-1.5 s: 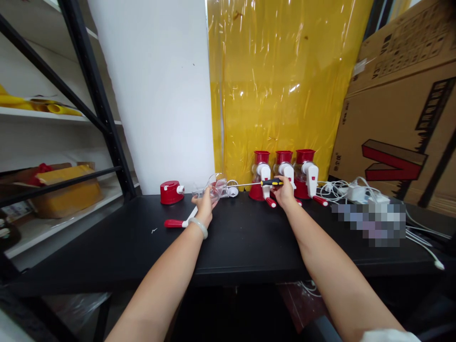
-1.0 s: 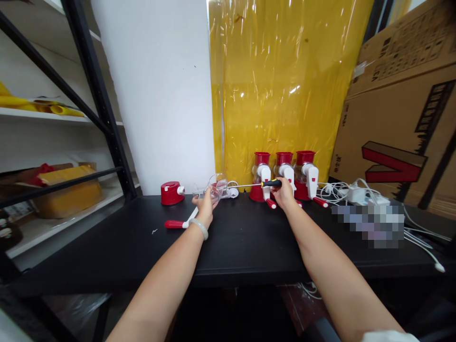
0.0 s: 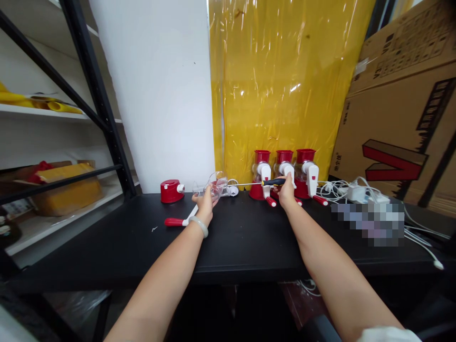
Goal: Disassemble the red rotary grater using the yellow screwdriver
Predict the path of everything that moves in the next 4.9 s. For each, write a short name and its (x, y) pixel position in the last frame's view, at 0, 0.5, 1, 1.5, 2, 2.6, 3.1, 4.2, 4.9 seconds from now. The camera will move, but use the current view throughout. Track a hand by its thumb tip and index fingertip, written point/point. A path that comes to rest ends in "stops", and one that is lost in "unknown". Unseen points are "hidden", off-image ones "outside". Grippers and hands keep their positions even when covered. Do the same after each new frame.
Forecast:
right hand: (285, 172)/(279, 180) (283, 173)/(281, 178) (281, 175)/(281, 179) (279, 176)/(280, 180) (277, 173)/(280, 180) (283, 175)/(277, 180) (277, 179)/(277, 179) stops

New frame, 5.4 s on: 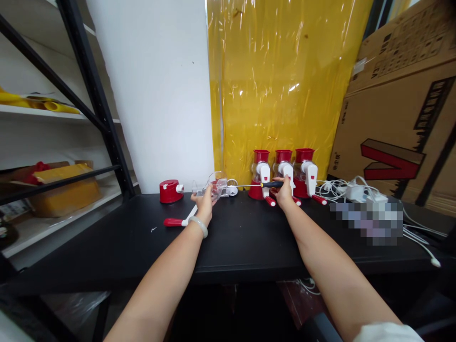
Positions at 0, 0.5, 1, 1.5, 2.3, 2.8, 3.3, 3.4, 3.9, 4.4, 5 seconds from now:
right hand: (285, 174)/(276, 180) (275, 177)/(277, 181) (284, 174)/(279, 181) (273, 175)/(276, 182) (279, 174)/(276, 179) (286, 173)/(277, 179) (280, 176)/(278, 179) (281, 175)/(279, 179) (278, 173)/(278, 180) (279, 174)/(280, 180) (279, 182)/(277, 180)

